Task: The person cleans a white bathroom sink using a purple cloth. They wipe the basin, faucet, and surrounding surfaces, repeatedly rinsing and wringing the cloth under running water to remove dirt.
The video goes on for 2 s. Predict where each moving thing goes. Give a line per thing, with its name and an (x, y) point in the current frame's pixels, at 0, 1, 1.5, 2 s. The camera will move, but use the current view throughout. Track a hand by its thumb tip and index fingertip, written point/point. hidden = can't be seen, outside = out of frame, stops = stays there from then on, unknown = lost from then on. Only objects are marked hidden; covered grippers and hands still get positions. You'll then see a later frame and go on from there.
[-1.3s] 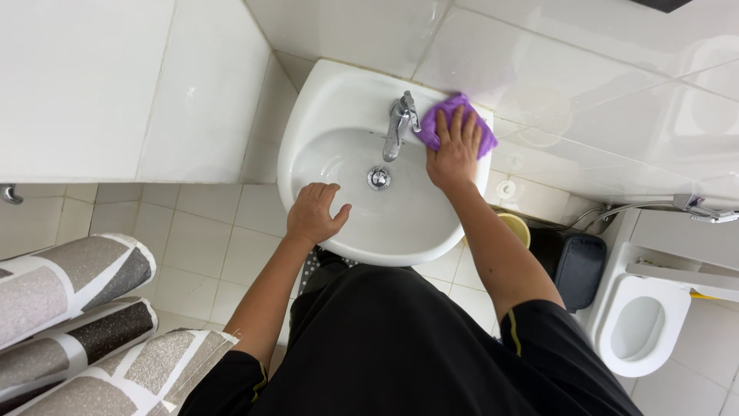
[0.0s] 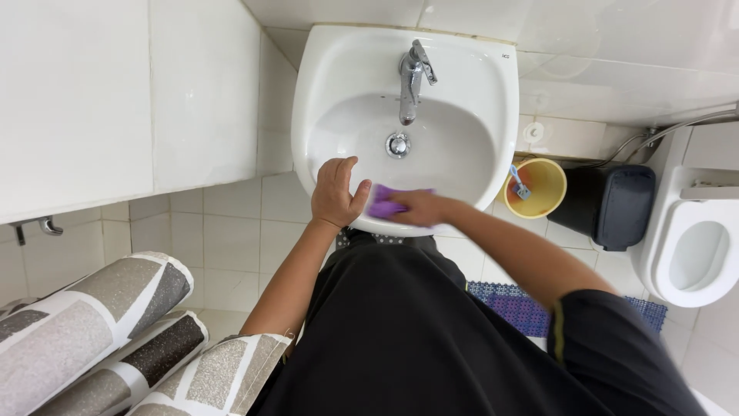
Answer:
purple cleaning cloth: (395, 202) (419, 180) (356, 159) (389, 187)
right hand: (390, 220)/(378, 202) (428, 190)/(425, 181) (347, 185)/(345, 167) (378, 204)/(370, 184)

